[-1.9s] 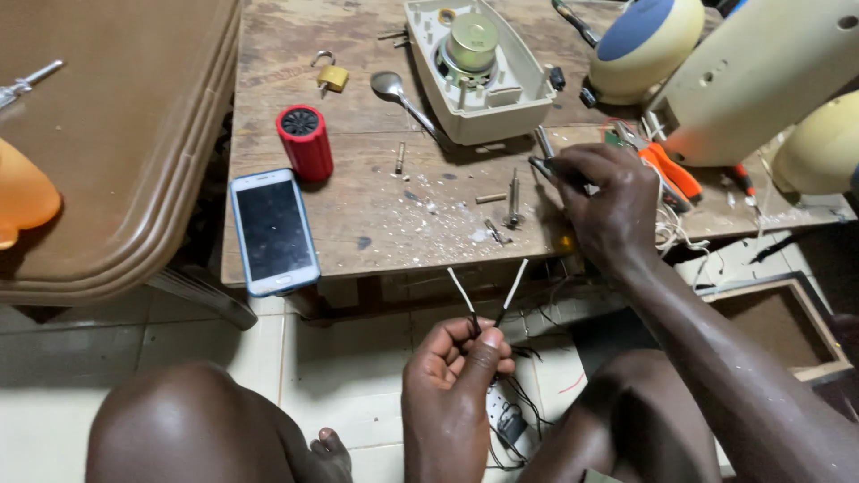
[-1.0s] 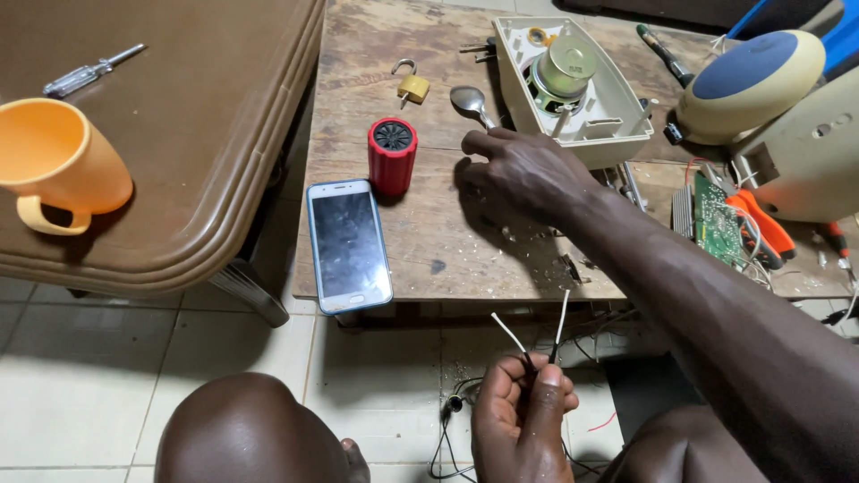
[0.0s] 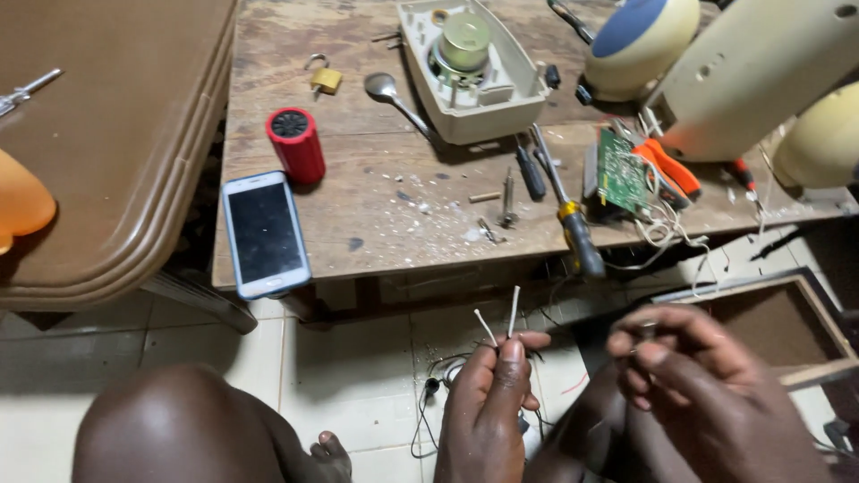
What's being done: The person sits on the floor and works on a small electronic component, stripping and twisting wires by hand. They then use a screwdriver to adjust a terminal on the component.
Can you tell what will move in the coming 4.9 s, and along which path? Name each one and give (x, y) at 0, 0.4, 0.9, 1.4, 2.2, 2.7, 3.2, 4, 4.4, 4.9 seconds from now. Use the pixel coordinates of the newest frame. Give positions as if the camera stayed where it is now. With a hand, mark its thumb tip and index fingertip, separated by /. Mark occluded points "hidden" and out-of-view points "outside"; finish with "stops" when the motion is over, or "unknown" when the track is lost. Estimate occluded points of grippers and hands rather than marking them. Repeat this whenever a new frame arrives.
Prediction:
power cord with sleeved wire ends: (507, 343) (570, 384) (559, 376) (559, 382) (558, 382) (559, 384) (560, 382) stops
small cylindrical heating element: (647, 333) (645, 364) (637, 357) (609, 374) (617, 378) (621, 377) (618, 382) (618, 377) stops
thin white insulating sleeve: (485, 326) (545, 356) (546, 329) (541, 329) (533, 327) (531, 327) (563, 336) (573, 338) (594, 348) (597, 346)
left hand: (512, 347)/(549, 340) (569, 392)/(590, 381) (552, 385)/(544, 376) (559, 389)/(558, 391) (552, 387)/(552, 387) (553, 385)/(553, 387) (557, 391)/(555, 383) (562, 393)/(565, 386) (569, 394)/(573, 382) (569, 393)/(565, 396)
right hand: (648, 357)/(631, 327) (595, 370)/(588, 381) (590, 368)/(586, 376) (574, 381)/(576, 402) (571, 386)/(565, 399) (582, 387)/(576, 402) (578, 389)/(569, 383) (582, 380)/(575, 393) stops

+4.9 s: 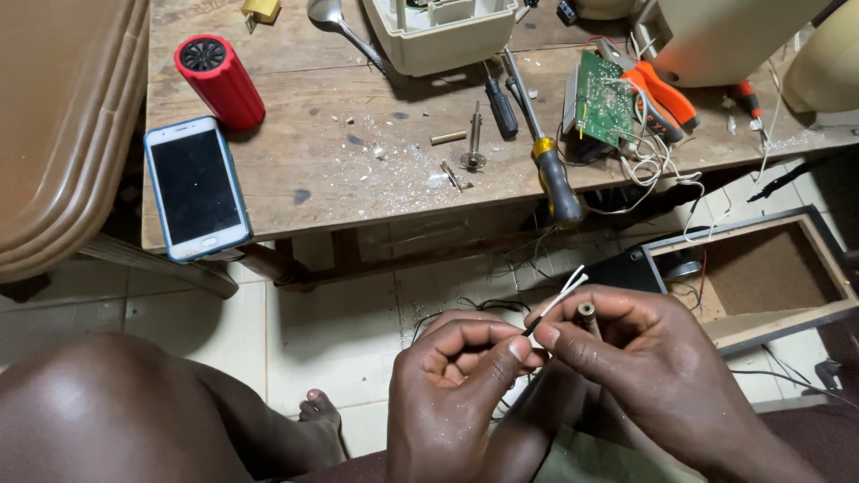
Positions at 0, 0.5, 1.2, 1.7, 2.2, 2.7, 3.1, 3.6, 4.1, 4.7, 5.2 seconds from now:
power cord with sleeved wire ends: (529, 330) (527, 337) (531, 368) (536, 325) (510, 361) (507, 361) (515, 365) (513, 364) (521, 374) (516, 380) (519, 381)
small cylindrical heating element: (589, 318) (573, 326) (574, 323) (562, 336) (565, 338) (558, 358) (558, 353) (560, 348) (568, 344) stops
thin white insulating sleeve: (564, 288) (547, 294) (544, 302) (520, 310) (477, 290) (477, 291) (484, 295) (483, 294) (493, 299) (497, 302) (501, 304)
left hand: (530, 342)/(526, 345) (522, 343)/(531, 355) (527, 357)/(543, 358) (529, 333)/(514, 340) (495, 322)/(501, 321) (491, 318)/(500, 325) (501, 322)/(503, 332) (501, 321)/(507, 330) (508, 326)/(518, 338) (514, 331)/(519, 344) (516, 329)/(528, 352)
right hand: (541, 331)/(535, 340) (542, 340)/(538, 359) (540, 332)/(542, 370) (523, 346)/(524, 350) (518, 346)/(517, 353) (511, 361)/(508, 348) (522, 354)/(520, 357) (521, 361)/(519, 355) (548, 368)/(536, 372) (547, 371)/(527, 387) (550, 366)/(542, 388)

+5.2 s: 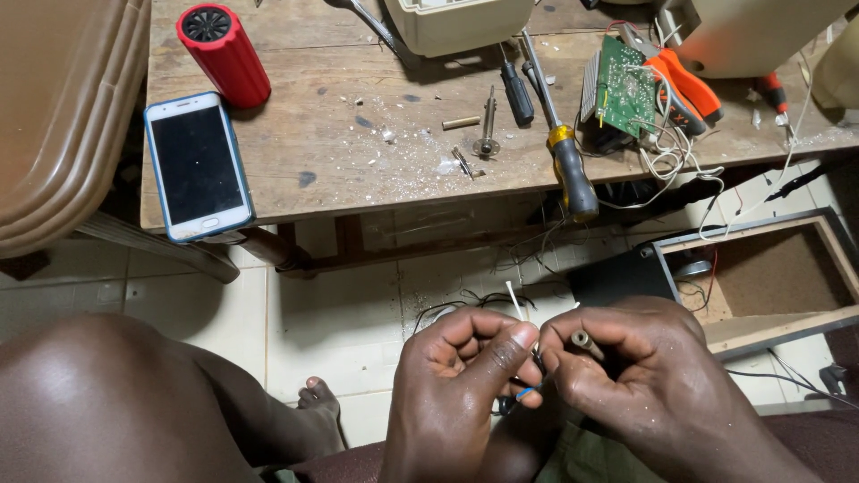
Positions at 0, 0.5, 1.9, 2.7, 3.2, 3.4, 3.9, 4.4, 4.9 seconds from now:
power cord with sleeved wire ends: (532, 381) (538, 371) (549, 337) (569, 340) (566, 337) (566, 341) (570, 324) (552, 326) (551, 323)
small cylindrical heating element: (585, 343) (589, 333) (600, 327) (655, 267) (618, 310) (614, 305) (626, 283) (626, 298) (614, 302)
thin white insulating sleeve: (515, 301) (493, 288) hidden (422, 72) stops
left hand: (531, 327)/(542, 351) (508, 317)/(518, 328) (392, 181)/(394, 166) (569, 349)/(570, 356) (560, 339)/(558, 343) (556, 340)/(555, 346) (569, 323)/(563, 331) (543, 325)/(544, 324) (544, 335)/(546, 328)
right hand: (565, 366)/(556, 390) (562, 360)/(561, 382) (560, 335)/(569, 365) (625, 284)/(609, 285) (569, 319)/(558, 342) (568, 308)/(561, 344) (584, 284)/(577, 307) (563, 315)/(563, 316) (563, 313)/(561, 327)

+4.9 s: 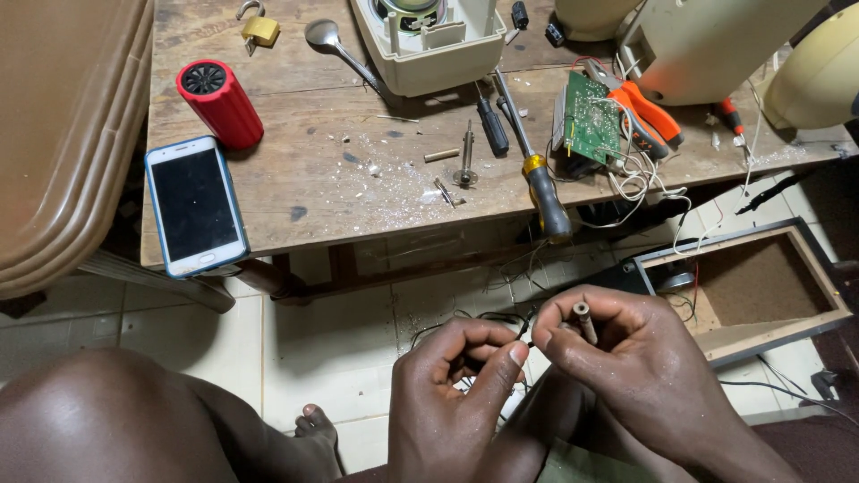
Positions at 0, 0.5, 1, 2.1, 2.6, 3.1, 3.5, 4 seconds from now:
power cord with sleeved wire ends: (528, 341) (527, 339) (524, 334) (545, 387) (522, 351) (530, 350) (547, 354) (538, 348)
small cylindrical heating element: (584, 319) (577, 325) (576, 325) (660, 279) (581, 329) (569, 336) (600, 309) (586, 310)
left hand: (520, 353)/(522, 345) (526, 353)/(523, 348) (523, 352)/(520, 348) (530, 377)/(536, 386) (508, 346)/(510, 336) (522, 353)/(520, 348) (533, 345)/(542, 349) (530, 352)/(540, 356)
right hand: (538, 331)/(537, 344) (540, 339)/(536, 348) (534, 335)/(530, 344) (599, 286)/(593, 277) (531, 336)/(528, 336) (539, 345)/(529, 350) (574, 307)/(563, 293) (546, 320)/(544, 333)

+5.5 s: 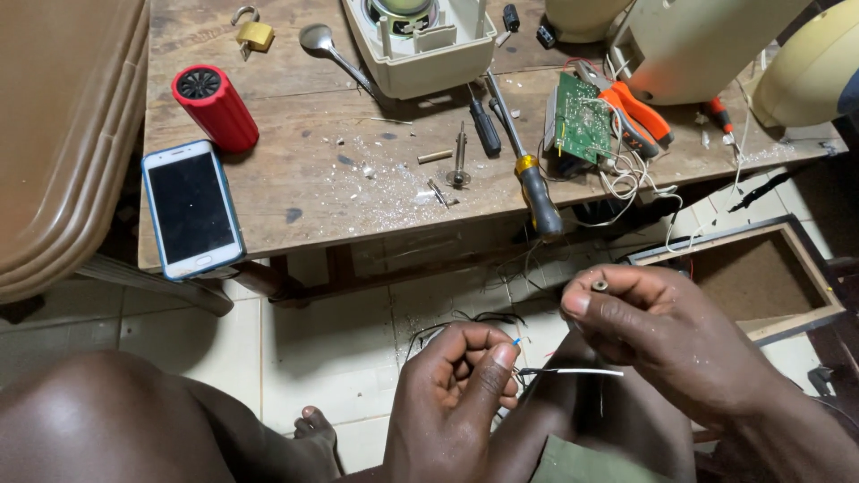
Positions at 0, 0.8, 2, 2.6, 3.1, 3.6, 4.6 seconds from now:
power cord with sleeved wire ends: (523, 369) (522, 377) (453, 390) (481, 392) (478, 391) (486, 391) (479, 388)
small cylindrical heating element: (600, 287) (565, 310) (583, 284) (550, 311) (597, 272) (551, 305) (579, 305)
left hand: (507, 348)/(517, 352) (518, 360)/(524, 354) (469, 338)/(464, 327) (509, 361)/(508, 369) (495, 366)/(500, 369) (522, 369)/(526, 372) (499, 386)/(506, 385)
right hand: (570, 300)/(576, 326) (541, 323)/(539, 341) (581, 285)/(566, 262) (534, 328)/(518, 306) (602, 266)/(588, 223) (529, 338)/(526, 279) (556, 348)/(537, 263)

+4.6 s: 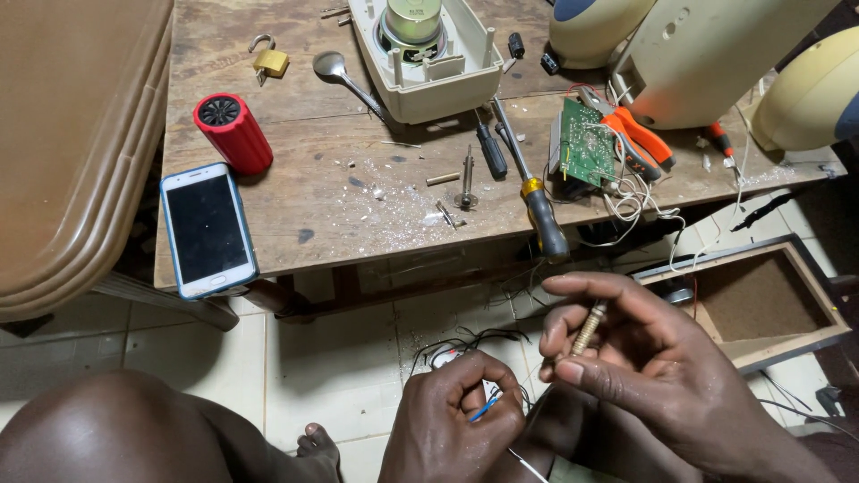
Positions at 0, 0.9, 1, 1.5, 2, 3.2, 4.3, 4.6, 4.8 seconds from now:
power cord with sleeved wire ends: (489, 408) (463, 392) (420, 336) (396, 166) (398, 183) (385, 154) (463, 376) (465, 389) (471, 382)
small cylindrical heating element: (588, 329) (609, 322) (619, 310) (631, 291) (617, 301) hidden (582, 355) (597, 334) (581, 343)
thin white insulating sleeve: (401, 144) (401, 144) (401, 144) hidden hidden (407, 137) (539, 346) (560, 323) (548, 336)
left hand: (508, 406)/(515, 405) (476, 367)/(484, 363) (452, 308)/(453, 317) (405, 169)/(411, 156) (393, 158)/(392, 146) (400, 155)/(381, 165) (497, 364)/(499, 372) (495, 348)/(506, 349) (527, 362)/(525, 358)
right hand: (566, 370)/(546, 286) (579, 355)/(562, 303) (584, 342)/(573, 288) (593, 312)/(588, 267) (581, 319)/(570, 279) (518, 348)/(490, 337) (536, 360)/(522, 355) (555, 333)/(542, 324) (539, 346)/(530, 345)

